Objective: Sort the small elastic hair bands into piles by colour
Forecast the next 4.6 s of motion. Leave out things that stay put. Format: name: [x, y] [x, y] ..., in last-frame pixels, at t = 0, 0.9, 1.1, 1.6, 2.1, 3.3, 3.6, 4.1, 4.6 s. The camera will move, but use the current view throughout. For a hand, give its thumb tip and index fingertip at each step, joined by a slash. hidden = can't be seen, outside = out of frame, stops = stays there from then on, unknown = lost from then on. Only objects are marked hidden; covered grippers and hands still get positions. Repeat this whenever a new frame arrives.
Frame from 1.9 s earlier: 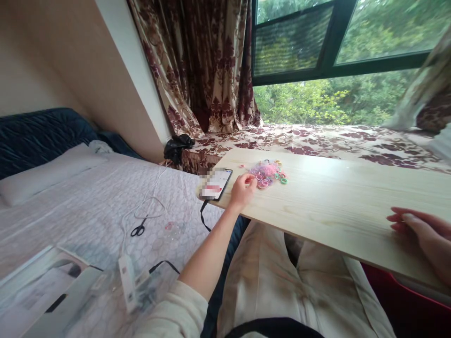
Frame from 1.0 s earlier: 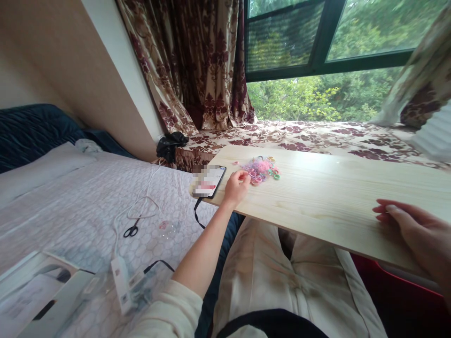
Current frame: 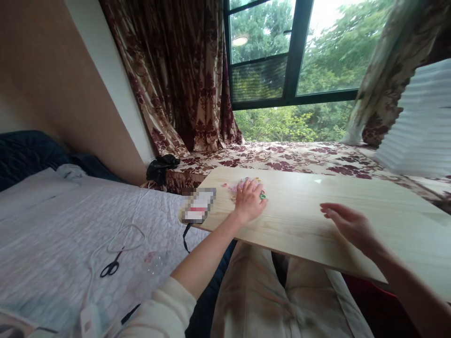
green hair tie: [263, 196] [263, 196] [263, 196] [272, 202] [282, 209] [287, 211] [307, 210] hidden hidden
left hand: [264, 198]/[263, 186] [260, 188]/[260, 189] [262, 197]/[266, 201] [272, 204]/[275, 208] [280, 207]/[280, 210] [282, 209]/[283, 212] [278, 206]/[279, 210] [247, 194]/[252, 195] [250, 194]/[251, 196]

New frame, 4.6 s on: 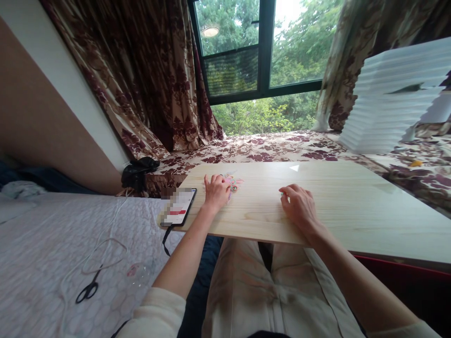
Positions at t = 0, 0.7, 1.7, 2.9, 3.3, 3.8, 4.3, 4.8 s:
green hair tie: hidden hidden [270, 200] [265, 206] [266, 215] [266, 215] [273, 215] [274, 216]
light green hair tie: [234, 189] hidden [258, 201] [262, 207] [264, 216] [264, 216] [271, 215] [271, 216]
left hand: [230, 187]/[232, 189] [258, 194]/[260, 197] [261, 201]/[263, 200] [258, 200]/[263, 199] [263, 216]/[266, 216] [265, 216]/[265, 216] [246, 199]/[250, 197] [246, 201]/[250, 200]
right hand: [285, 193]/[278, 191] [283, 193]/[276, 190] [283, 201]/[271, 200] [277, 204]/[265, 203] [269, 209]/[267, 215] [270, 210]/[266, 212] [277, 213]/[270, 212] [277, 216]/[264, 216]

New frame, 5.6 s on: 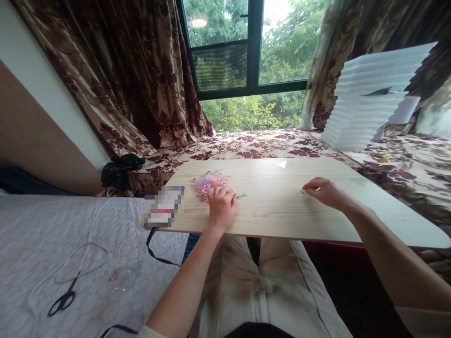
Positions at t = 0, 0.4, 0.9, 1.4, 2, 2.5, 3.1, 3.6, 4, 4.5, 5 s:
thin green elastic band: [242, 196] [242, 196] [240, 196] [241, 193] [272, 188] [314, 190] [317, 191] stops
left hand: [234, 197]/[238, 195] [232, 195]/[236, 193] [236, 197]/[238, 193] [231, 194]/[234, 195] [226, 192]/[231, 189] [227, 192]/[231, 189] [228, 192]/[231, 190] [224, 191]/[228, 188] [219, 190]/[224, 186] [214, 196]/[219, 196] [226, 195]/[230, 193]
right hand: [310, 188]/[304, 191] [265, 193]/[260, 195] [246, 193]/[244, 195] [248, 191]/[245, 194] [278, 186]/[276, 189] [320, 189]/[318, 190] [306, 189]/[306, 189] [283, 185]/[280, 184] [281, 189]/[275, 188] [248, 191]/[242, 192] [242, 193]/[233, 192]

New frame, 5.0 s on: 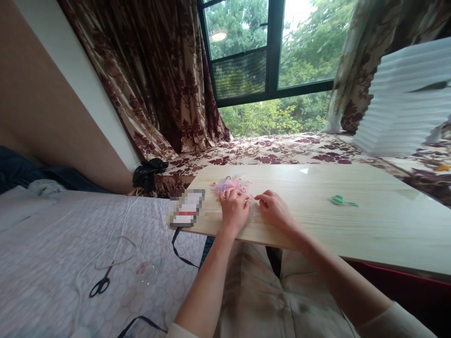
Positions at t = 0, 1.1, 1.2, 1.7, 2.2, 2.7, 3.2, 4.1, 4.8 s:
small pink elastic band: hidden hidden hidden hidden hidden hidden [254, 205] [253, 205] [267, 203]
right hand: [262, 201]/[253, 199] [262, 201]/[256, 198] [261, 201]/[256, 199] [260, 202]/[256, 205] [259, 203]/[258, 207] [270, 199]/[267, 204] [258, 203]/[256, 204] [255, 203]/[256, 206] [269, 199]/[268, 203]

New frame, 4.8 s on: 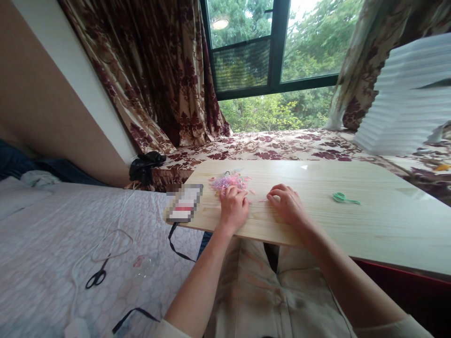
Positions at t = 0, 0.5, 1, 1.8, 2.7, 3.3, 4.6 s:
small pink elastic band: [266, 199] [265, 198] [292, 188] [339, 181] [336, 183] stops
right hand: [269, 195]/[267, 199] [267, 197]/[264, 199] [294, 185]/[292, 190] [339, 181]/[336, 181] [314, 191]/[310, 188] [255, 190]/[253, 191] [254, 192]/[250, 197]

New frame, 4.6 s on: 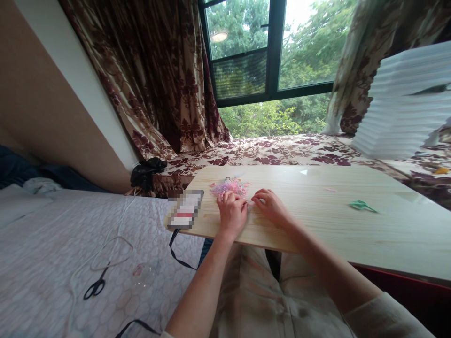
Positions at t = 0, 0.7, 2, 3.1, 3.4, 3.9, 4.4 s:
small pink elastic band: [251, 203] [253, 204] [339, 192] [334, 191] stops
small pink elastic band: hidden hidden hidden [251, 206] [252, 205] [295, 195] [340, 189]
left hand: [246, 203]/[248, 204] [247, 203]/[250, 205] [243, 202]/[245, 201] [233, 199]/[238, 194] [234, 199]/[239, 195] [237, 199]/[241, 196] [239, 200]/[242, 197]
right hand: [254, 197]/[251, 203] [255, 201]/[253, 205] [342, 189]/[338, 192] [254, 202]/[253, 205] [255, 202]/[253, 207] [297, 194]/[296, 198] [340, 187]/[339, 192]

